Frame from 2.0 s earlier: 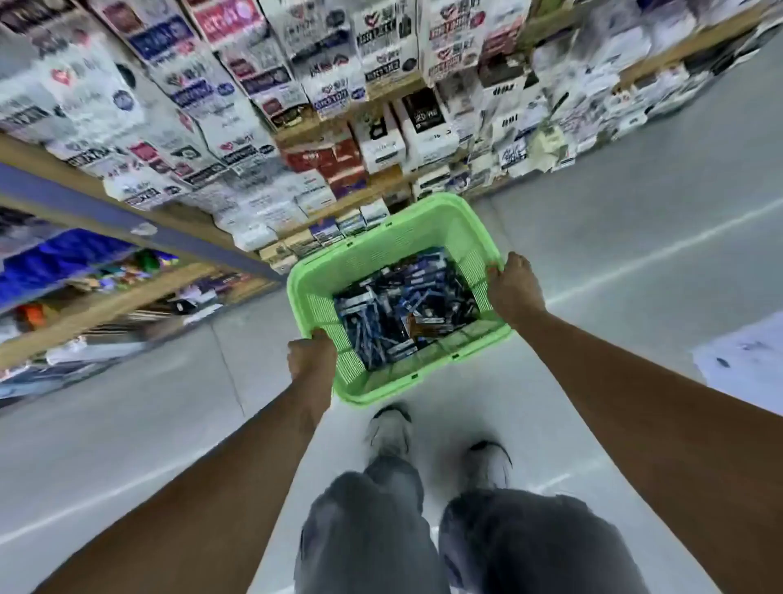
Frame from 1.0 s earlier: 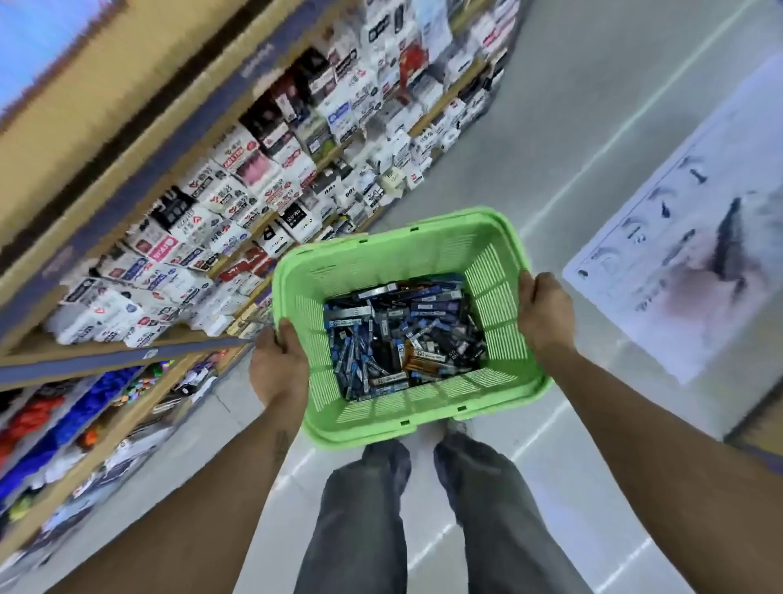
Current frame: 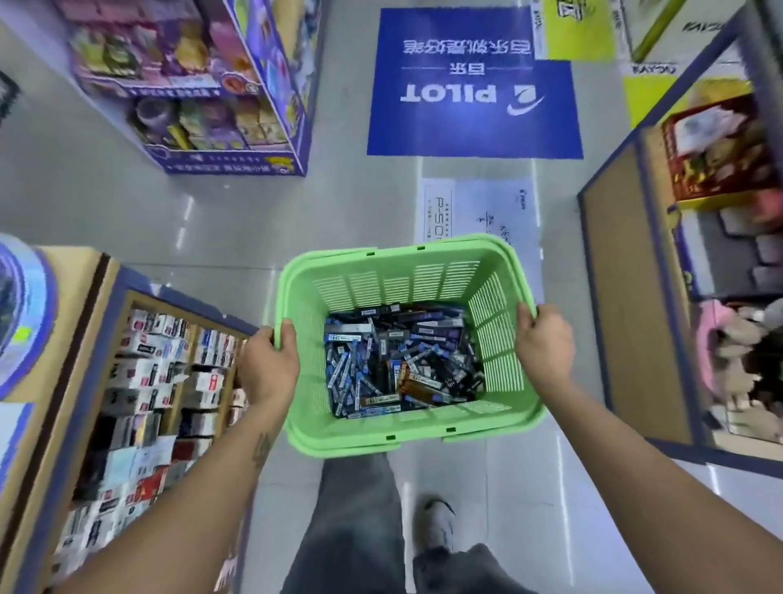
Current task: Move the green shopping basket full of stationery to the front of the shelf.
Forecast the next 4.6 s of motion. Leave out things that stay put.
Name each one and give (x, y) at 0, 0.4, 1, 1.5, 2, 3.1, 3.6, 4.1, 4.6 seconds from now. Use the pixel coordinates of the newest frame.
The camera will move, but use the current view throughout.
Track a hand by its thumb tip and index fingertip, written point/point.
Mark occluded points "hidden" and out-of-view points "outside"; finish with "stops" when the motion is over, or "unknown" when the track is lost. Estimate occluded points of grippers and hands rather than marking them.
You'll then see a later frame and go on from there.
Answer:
green shopping basket of stationery: (407, 347) (427, 179) outside outside outside outside outside outside outside
left hand: (284, 321)/(287, 349) (326, 120)/(319, 145) outside outside outside outside outside outside outside
right hand: (529, 302)/(532, 320) (540, 151)/(539, 176) outside outside outside outside outside outside outside

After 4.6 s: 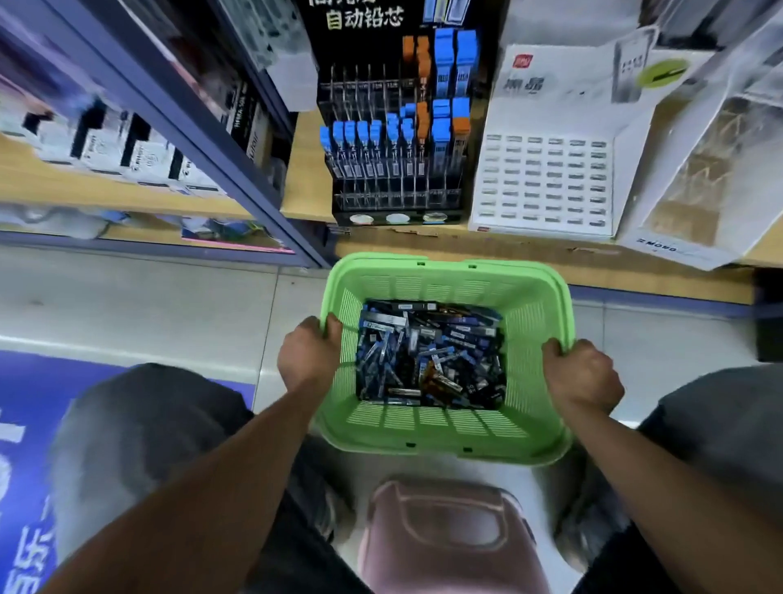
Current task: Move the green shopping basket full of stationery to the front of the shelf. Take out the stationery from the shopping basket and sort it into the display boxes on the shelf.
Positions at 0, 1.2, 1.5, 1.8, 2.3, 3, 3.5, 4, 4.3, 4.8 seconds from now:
bunch of pencil lead cases: hidden hidden hidden hidden hidden hidden (409, 321) (409, 308) (409, 307) (424, 317)
left hand: (326, 313)/(321, 341) (409, 329)/(411, 302) (412, 349)/(415, 322) (417, 352)/(416, 307) (414, 353)/(415, 299) (421, 353)/(405, 336) (444, 333)/(420, 326) (422, 319)/(416, 313) (424, 316)/(419, 310) (438, 321)/(434, 315)
right hand: (557, 339)/(572, 361) (501, 343)/(510, 316) (466, 356)/(467, 328) (451, 358)/(455, 316) (449, 355)/(459, 312) (437, 351)/(448, 344) (424, 350)/(433, 334) (447, 344)/(449, 331) (430, 362)/(430, 331) (420, 355)/(426, 342)

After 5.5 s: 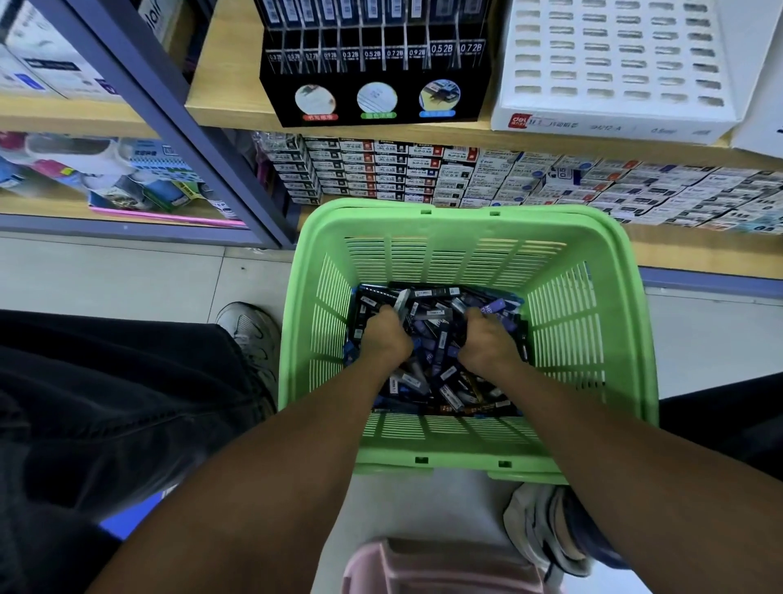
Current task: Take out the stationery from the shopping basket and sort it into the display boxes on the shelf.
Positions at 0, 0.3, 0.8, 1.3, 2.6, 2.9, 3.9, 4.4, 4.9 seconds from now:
bunch of pencil lead cases: (403, 311) (415, 317) (413, 319) (409, 326) (430, 331) (424, 317) (435, 267) (558, 65) outside
pale pink lead case: hidden hidden hidden hidden (444, 370) (442, 343) (491, 302) (720, 104) outside
blue lead case: hidden hidden hidden hidden hidden (438, 286) (454, 231) outside outside
black HB lead case: hidden hidden hidden hidden (426, 358) (424, 333) (442, 311) (538, 152) outside
left hand: (401, 339)/(392, 325) (412, 348)/(403, 324) (424, 327)/(409, 322) (444, 332)/(427, 335) (456, 348)/(458, 330) (453, 321)/(450, 304) (485, 280)/(461, 254) (611, 126)/(561, 41) outside
right hand: (463, 353)/(467, 321) (449, 364)/(472, 340) (433, 361)/(444, 334) (432, 350)/(428, 321) (465, 312)/(421, 271) (455, 311)/(430, 259) (473, 334)/(454, 301) (700, 121)/(666, 108) outside

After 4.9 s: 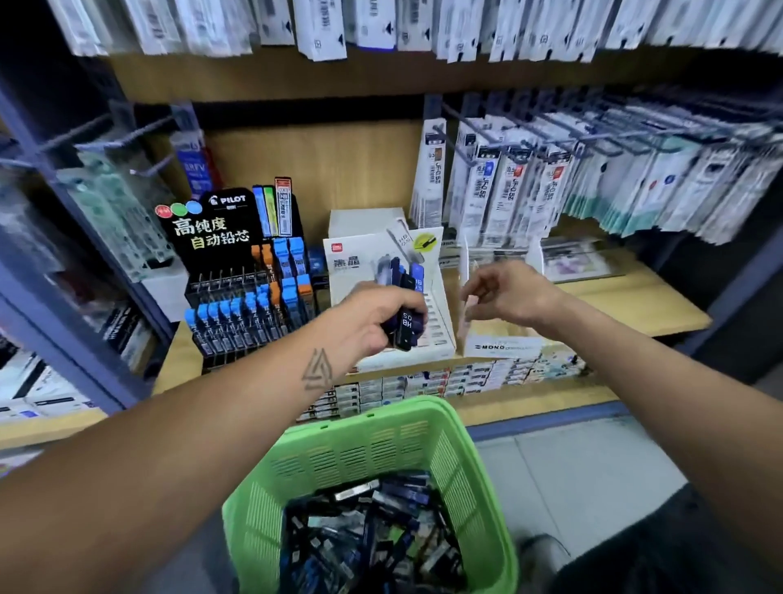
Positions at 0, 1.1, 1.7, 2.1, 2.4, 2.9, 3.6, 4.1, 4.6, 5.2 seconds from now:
bunch of pencil lead cases: (403, 304) (403, 309) (398, 305) (368, 313) (337, 317) (314, 316) (315, 320) (333, 320) (339, 322) (313, 305)
blue lead case: (416, 277) (417, 287) (411, 284) (385, 284) (378, 272) (346, 288) (341, 289) (338, 280) stops
blue lead case: hidden hidden hidden hidden hidden hidden hidden (342, 299) (372, 288) (354, 291)
black HB lead case: (405, 323) (404, 329) (399, 325) (370, 334) (342, 328) (322, 337) (323, 336) (340, 335) (344, 337) (321, 318)
left hand: (422, 319)/(416, 308) (423, 325)/(418, 312) (420, 320)/(414, 305) (392, 324)/(390, 308) (361, 320)/(355, 311) (339, 327)/(334, 317) (345, 326)/(337, 316) (359, 329)/(357, 313) (366, 329)/(362, 319) (350, 291)/(340, 289)
right hand: (471, 321)/(468, 306) (490, 312)/(481, 308) (459, 295)/(453, 290) (379, 286)/(384, 278) (387, 254)/(398, 245) (352, 281)/(348, 274) (365, 294)/(339, 271) (350, 299)/(345, 292) (383, 279)/(369, 264) (362, 276)/(358, 269)

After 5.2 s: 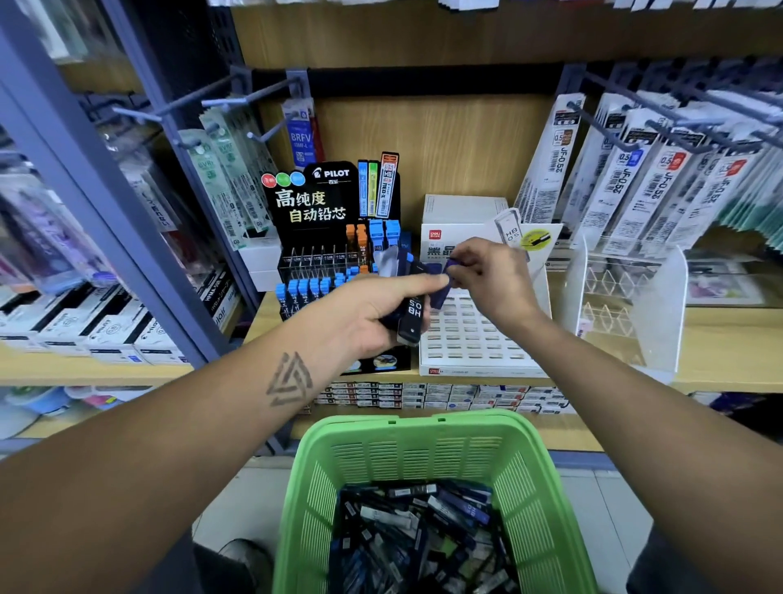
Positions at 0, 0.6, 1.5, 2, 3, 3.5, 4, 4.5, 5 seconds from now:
bunch of pencil lead cases: (405, 298) (395, 284) (429, 299) (420, 301) (403, 296) (405, 301) (420, 303) (440, 315) (432, 308)
black HB lead case: (412, 314) (407, 298) (444, 297) (482, 288) (468, 277) (452, 281) stops
translucent grey lead case: hidden hidden (436, 331) (428, 324) (415, 323) (413, 327) (429, 329) (443, 343) (464, 303)
left hand: (449, 288)/(437, 284) (440, 263)/(427, 268) (467, 267)/(454, 287) (459, 286)/(450, 283) (436, 294)/(417, 280) (437, 298)/(424, 286) (457, 284)/(445, 285) (484, 311)/(470, 306) (464, 299)/(463, 305)
right hand: (455, 270)/(452, 263) (442, 278)/(426, 270) (459, 268)/(454, 257) (466, 264)/(464, 254) (480, 270)/(475, 262) (466, 264)/(455, 261) (451, 267)/(444, 278) (451, 301)/(461, 306) (473, 277)/(470, 272)

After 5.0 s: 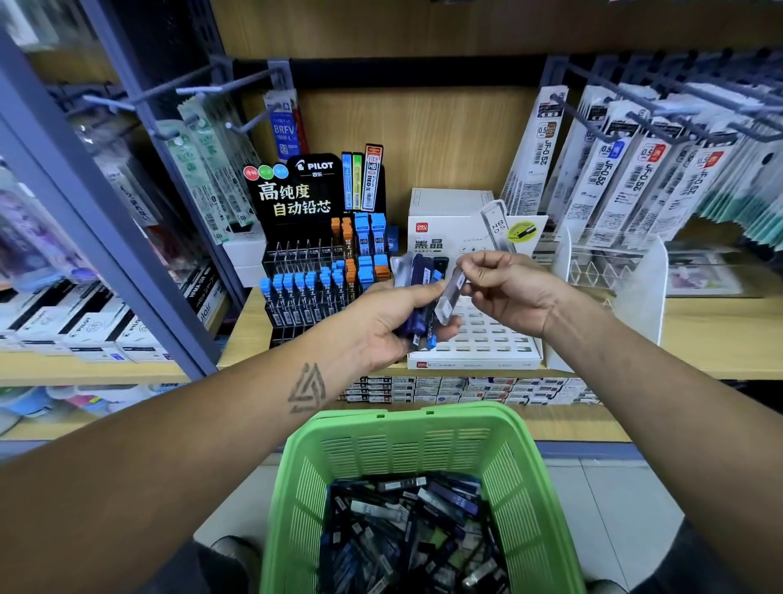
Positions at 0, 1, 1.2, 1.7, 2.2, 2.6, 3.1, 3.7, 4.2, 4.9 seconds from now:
bunch of pencil lead cases: (418, 300) (403, 291) (402, 292) (404, 297) (411, 295) (414, 298) (423, 306) (393, 288) (383, 281) (384, 283)
translucent grey lead case: (450, 295) (455, 297) (462, 293) (464, 275) (456, 273) (456, 275) hidden hidden hidden hidden
blue lead case: hidden hidden hidden hidden hidden hidden (437, 306) (443, 299) (450, 282) (421, 285)
left hand: (450, 291)/(449, 297) (435, 286)/(421, 282) (434, 288)/(417, 286) (436, 296)/(421, 293) (439, 298)/(430, 293) (445, 307)/(440, 303) (455, 320)/(454, 308) (429, 294)/(427, 287) (413, 288)/(408, 276) (412, 295)/(411, 286)
right hand: (459, 269)/(457, 264) (460, 288)/(467, 285) (475, 288)/(465, 281) (481, 260)/(467, 248) (474, 260)/(466, 256) (476, 272)/(461, 259) (439, 266)/(443, 263) (452, 311)/(435, 284) (451, 266)/(451, 253) (426, 279)/(418, 276)

